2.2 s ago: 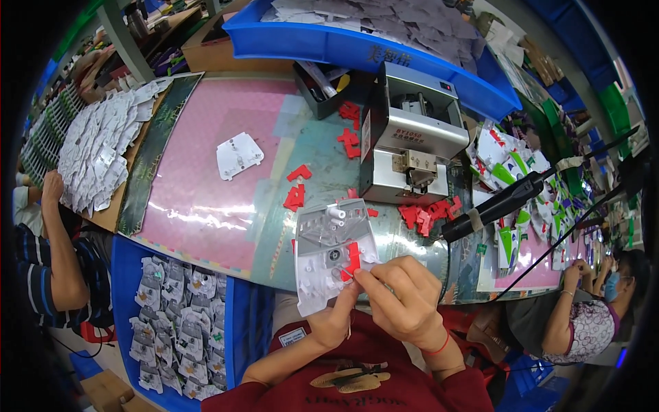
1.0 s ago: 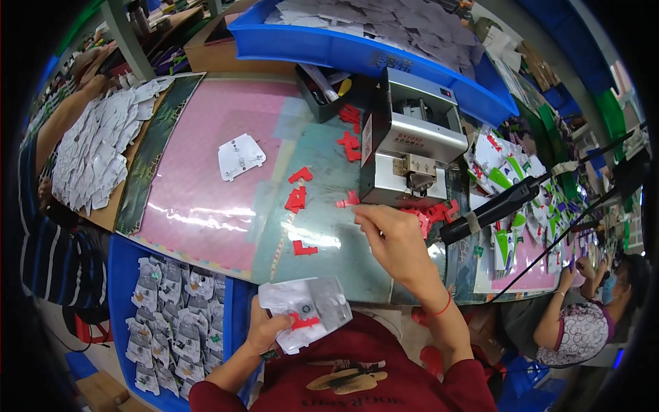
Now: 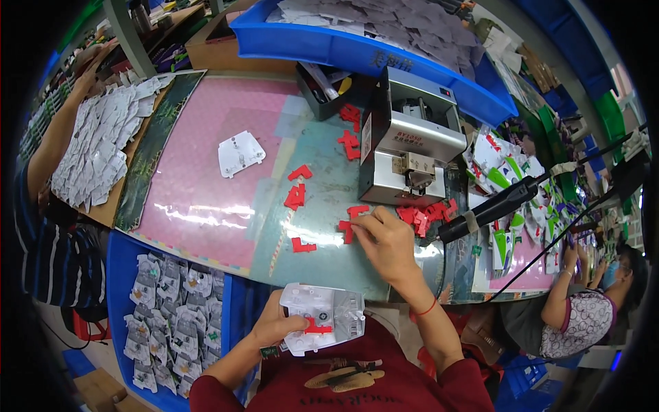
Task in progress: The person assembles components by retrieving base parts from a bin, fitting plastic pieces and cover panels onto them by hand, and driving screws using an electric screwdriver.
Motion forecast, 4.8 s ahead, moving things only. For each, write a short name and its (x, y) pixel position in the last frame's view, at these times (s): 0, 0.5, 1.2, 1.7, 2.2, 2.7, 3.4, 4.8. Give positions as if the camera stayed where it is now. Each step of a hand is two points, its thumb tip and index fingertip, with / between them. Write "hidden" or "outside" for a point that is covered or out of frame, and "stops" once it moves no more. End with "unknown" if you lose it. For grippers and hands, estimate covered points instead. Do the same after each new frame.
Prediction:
white and grey plastic base shell: (322, 317) (349, 327) (346, 324) (318, 300) (322, 302) (335, 276) (347, 275) (365, 277)
red L-shaped plastic piece: (317, 328) (340, 337) (336, 335) (314, 313) (318, 316) (329, 288) (352, 287) (370, 290)
red L-shaped plastic piece: (346, 230) (348, 318) (342, 315) (310, 290) (313, 293) (324, 263) (349, 263) (360, 261)
white plastic cover panel: (241, 153) (241, 153) (241, 153) (241, 153) (248, 152) (356, 211) (385, 266) (402, 270)
left hand: (305, 325)/(316, 301) (333, 329)/(349, 307) (327, 322)/(342, 293) (302, 305)/(316, 281) (306, 308)/(321, 286) (314, 282)/(326, 255) (344, 277)/(354, 253) (362, 276)/(371, 255)
right hand: (358, 229)/(359, 224) (358, 310)/(355, 306) (347, 312)/(346, 305) (266, 213)/(254, 197) (258, 142)/(256, 131) (379, 196)/(375, 192) (406, 248)/(403, 244) (420, 268)/(416, 259)

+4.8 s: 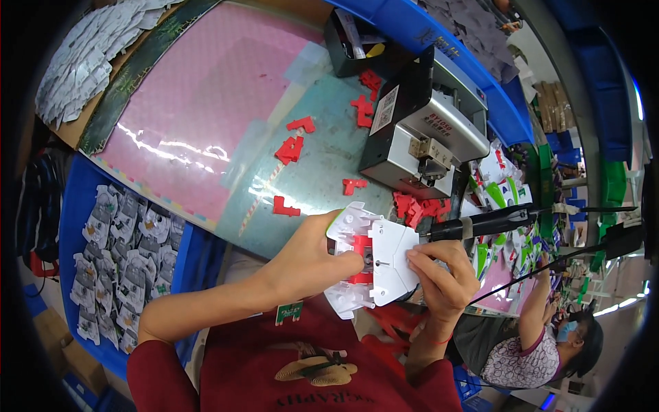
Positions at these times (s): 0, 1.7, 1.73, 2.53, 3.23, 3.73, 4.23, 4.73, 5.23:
white and grey plastic base shell: (358, 262) (341, 254) (340, 253) (330, 249) (341, 216) (346, 220) (358, 227) (366, 231) (358, 237)
red L-shaped plastic piece: (360, 278) hidden hidden (328, 268) (341, 238) (347, 242) (354, 246) (359, 251) (354, 253)
red L-shaped plastic piece: (361, 243) (339, 253) (338, 251) (327, 242) (338, 211) (343, 212) (357, 215) (366, 220) (358, 227)
white plastic cover panel: (393, 262) (365, 252) (364, 250) (355, 253) (366, 218) (371, 218) (384, 226) (392, 235) (381, 238)
black electric screwdriver: (482, 224) (482, 224) (482, 224) (485, 212) (533, 185) (534, 224) (544, 250) (547, 276) (540, 206)
left hand: (356, 260)/(369, 238) (351, 270)/(358, 231) (351, 270)/(356, 232) (346, 261)/(340, 232) (356, 227)/(354, 203) (363, 228)/(362, 208) (378, 237)/(375, 213) (385, 243)/(384, 218) (371, 249)/(374, 227)
right hand: (413, 264)/(415, 254) (351, 289)/(384, 227) (350, 288)/(384, 227) (457, 211)/(467, 201) (454, 163)/(463, 157) (458, 225)/(445, 211) (437, 274)/(548, 205) (453, 292)/(570, 235) (460, 176)/(464, 171)

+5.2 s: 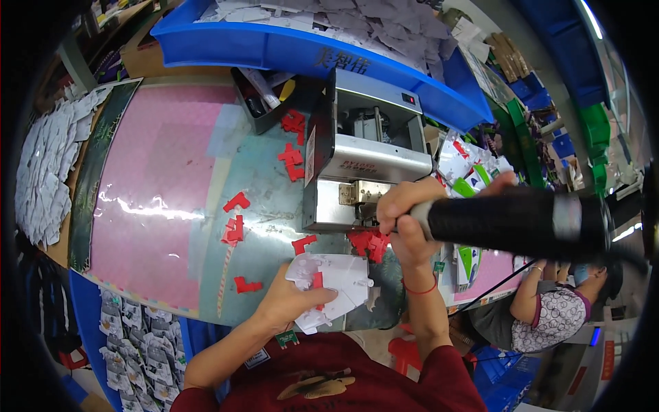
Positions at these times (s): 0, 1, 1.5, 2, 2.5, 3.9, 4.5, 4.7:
white and grey plastic base shell: (320, 289) (335, 299) (321, 284) (313, 277) (323, 283) (359, 329) (516, 221) (516, 228)
red L-shaped plastic piece: (320, 306) (330, 316) (323, 305) (317, 295) (323, 301) hidden hidden hidden
red L-shaped plastic piece: (317, 280) (333, 289) (317, 278) (308, 269) (317, 273) hidden hidden hidden
white plastic cover panel: (345, 282) (356, 302) (344, 276) (337, 268) (345, 275) (384, 331) hidden hidden
black electric screwdriver: (499, 221) (480, 297) (498, 246) (489, 265) (476, 317) (452, 230) stops
left hand: (335, 299)/(335, 274) (348, 310)/(351, 287) (335, 291)/(334, 267) (330, 284)/(325, 256) (337, 287)/(334, 266) (363, 339)/(386, 312) (335, 325)/(339, 277) (326, 319)/(332, 276)
right hand: (389, 222)/(395, 210) (384, 338)/(383, 307) (416, 244)/(408, 222) (391, 303)/(387, 279) (371, 343)/(367, 322) (399, 321)/(391, 305) (525, 236)/(519, 229) (521, 233)/(520, 229)

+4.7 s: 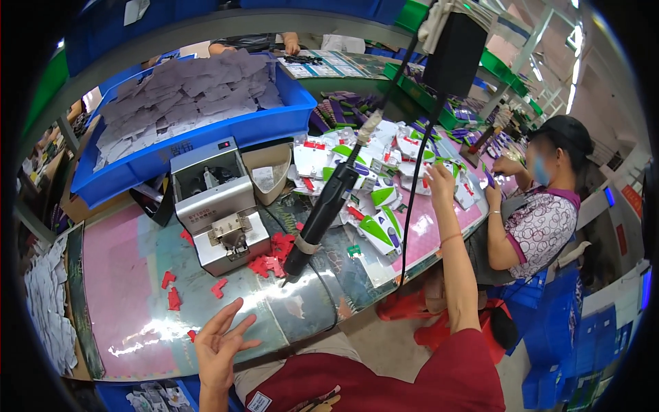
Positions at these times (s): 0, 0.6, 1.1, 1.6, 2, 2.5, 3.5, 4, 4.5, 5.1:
white and grey plastic base shell: hidden hidden outside outside outside (172, 378) (242, 324) (240, 330) (198, 331) (200, 330)
bunch of red plastic pieces: (268, 264) (268, 264) (268, 264) (268, 264) (268, 264) (268, 264) (268, 264) (268, 264) (254, 270) (234, 298)
left hand: (239, 339)/(231, 306) outside/(118, 399) outside outside outside (198, 410)/(182, 383) (256, 359)/(256, 350) (257, 357)/(247, 343) (211, 352)/(201, 329) (213, 350)/(205, 328)
right hand: (430, 169)/(428, 166) (287, 334)/(275, 336) (255, 359)/(239, 365) (259, 359)/(241, 363) (259, 358)/(240, 365) (260, 349)/(240, 354) (268, 384)/(257, 379) (277, 389)/(270, 383) (279, 265)/(269, 253) (274, 294)/(260, 278)

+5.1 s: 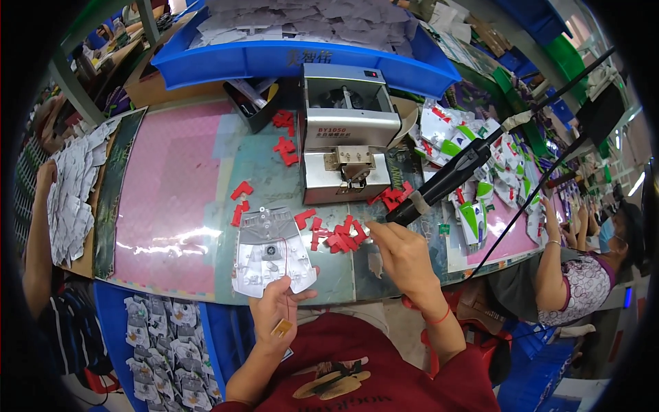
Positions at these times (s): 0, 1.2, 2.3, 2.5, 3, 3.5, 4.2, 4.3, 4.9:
white and grey plastic base shell: (270, 251) (291, 255) (303, 271) (302, 270) (280, 282) (291, 333) (295, 335) (294, 333) (316, 328)
red L-shaped plastic piece: hidden (357, 258) (316, 276) (313, 275) (289, 292) (285, 344) (286, 347) (285, 346) (304, 342)
red L-shaped plastic piece: (239, 213) (239, 213) (239, 213) (239, 213) (239, 213) (239, 213) (235, 217) (246, 211) (301, 321)
left hand: (282, 280)/(278, 252) (307, 285)/(292, 254) (323, 299)/(315, 285) (321, 300)/(312, 285) (279, 307)/(269, 288) (271, 344)/(277, 321) (275, 345)/(283, 321) (275, 343)/(282, 319) (296, 337)/(308, 312)
right hand: (373, 243)/(370, 221) (366, 275)/(365, 267) (338, 298)/(329, 283) (337, 299)/(325, 282) (301, 318)/(288, 306) (299, 258)/(292, 254) (256, 212)/(244, 212) (261, 216)/(252, 214) (305, 318)/(294, 316)

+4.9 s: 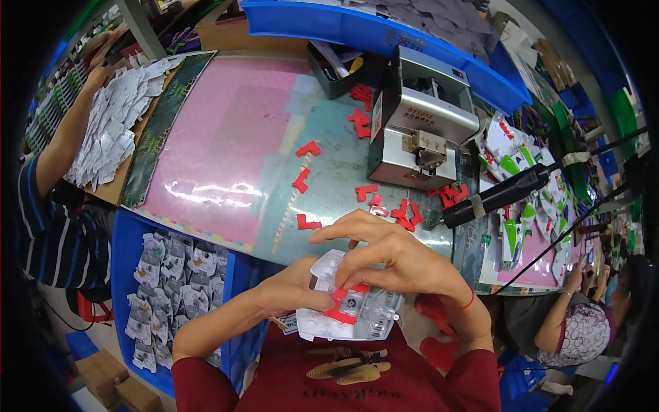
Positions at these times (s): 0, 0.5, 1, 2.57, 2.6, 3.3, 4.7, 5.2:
white and grey plastic base shell: (350, 304) (361, 304) (359, 296) (352, 244) (352, 244) (345, 241) (355, 226) (378, 246)
red L-shaped plastic piece: (339, 314) (350, 317) (350, 309) (345, 255) (345, 255) (339, 252) (356, 239) (382, 257)
red L-shaped plastic piece: (350, 290) (357, 294) (357, 285) (346, 231) (344, 231) (338, 228) (351, 211) (377, 231)
white plastic cover panel: hidden hidden hidden hidden hidden (360, 4) (406, 208) (416, 238)
left hand: (333, 307)/(350, 285) (346, 310)/(356, 289) (342, 299)/(353, 280) (332, 248)/(340, 224) (331, 247)/(339, 222) (325, 247)/(335, 225) (340, 233)/(353, 206) (372, 249)/(381, 221)
right hand: (352, 289)/(343, 284) (362, 291)/(360, 290) (355, 278)/(357, 274) (366, 10)/outside (365, 10)/(364, 0) (355, 9)/(358, 1) (434, 192)/(427, 172) (445, 221)/(434, 216)

